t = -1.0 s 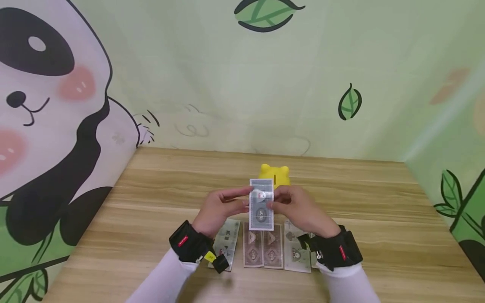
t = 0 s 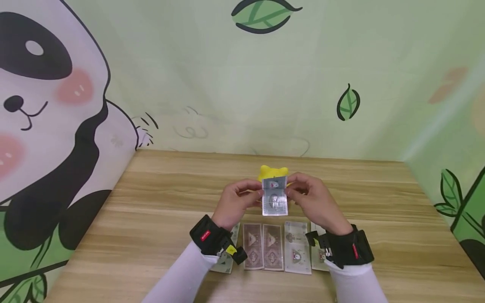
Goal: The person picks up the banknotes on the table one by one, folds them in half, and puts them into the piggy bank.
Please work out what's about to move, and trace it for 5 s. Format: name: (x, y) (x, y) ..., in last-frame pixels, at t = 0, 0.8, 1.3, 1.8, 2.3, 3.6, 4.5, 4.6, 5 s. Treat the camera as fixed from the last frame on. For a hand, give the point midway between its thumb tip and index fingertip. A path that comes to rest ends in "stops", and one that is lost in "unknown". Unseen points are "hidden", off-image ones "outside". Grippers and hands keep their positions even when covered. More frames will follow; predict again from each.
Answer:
right hand: (279, 186) (273, 188) (273, 186) (271, 188) (270, 188) stops

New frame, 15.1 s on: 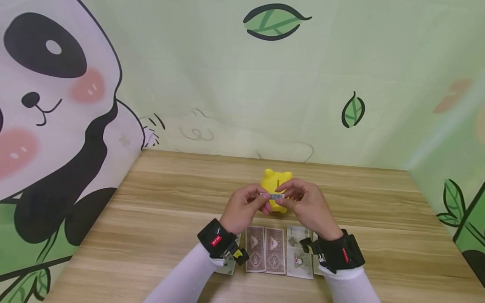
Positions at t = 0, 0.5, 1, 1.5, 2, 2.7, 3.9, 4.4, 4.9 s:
blue-gray banknote: (274, 196) (273, 196) (276, 188) (290, 180) (286, 185) (281, 186) stops
left hand: (266, 195) (265, 195) (265, 188) (273, 197) (274, 202) stops
right hand: (272, 194) (272, 195) (277, 187) (287, 178) (284, 183) (273, 186) stops

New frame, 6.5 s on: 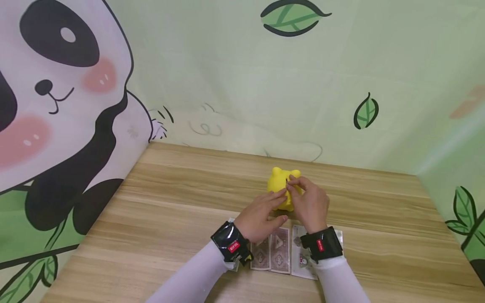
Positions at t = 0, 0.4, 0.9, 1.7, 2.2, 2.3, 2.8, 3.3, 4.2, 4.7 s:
pale banknote with cartoon figure: (339, 237) (339, 237) (339, 237) (339, 237) (339, 237) (339, 237) (339, 237) (339, 237) (339, 237) (335, 254)
right hand: (282, 181) (281, 183) (282, 185) (282, 185) (283, 184) (286, 183) (313, 192) (338, 222) (344, 236) (345, 236)

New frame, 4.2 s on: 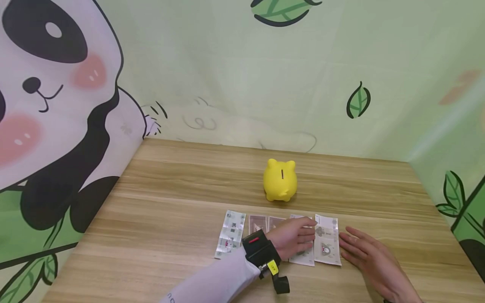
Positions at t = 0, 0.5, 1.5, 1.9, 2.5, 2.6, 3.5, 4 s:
pale banknote with cartoon figure: (327, 240) (329, 241) (303, 218) (285, 202) (281, 190) (282, 191) (290, 201) (291, 203)
left hand: (308, 218) (308, 218) (289, 203) (277, 193) (268, 188) (269, 188) (271, 193) (272, 191)
right hand: (339, 225) (340, 224) (312, 210) (294, 200) (287, 190) (287, 189) (285, 195) (286, 194)

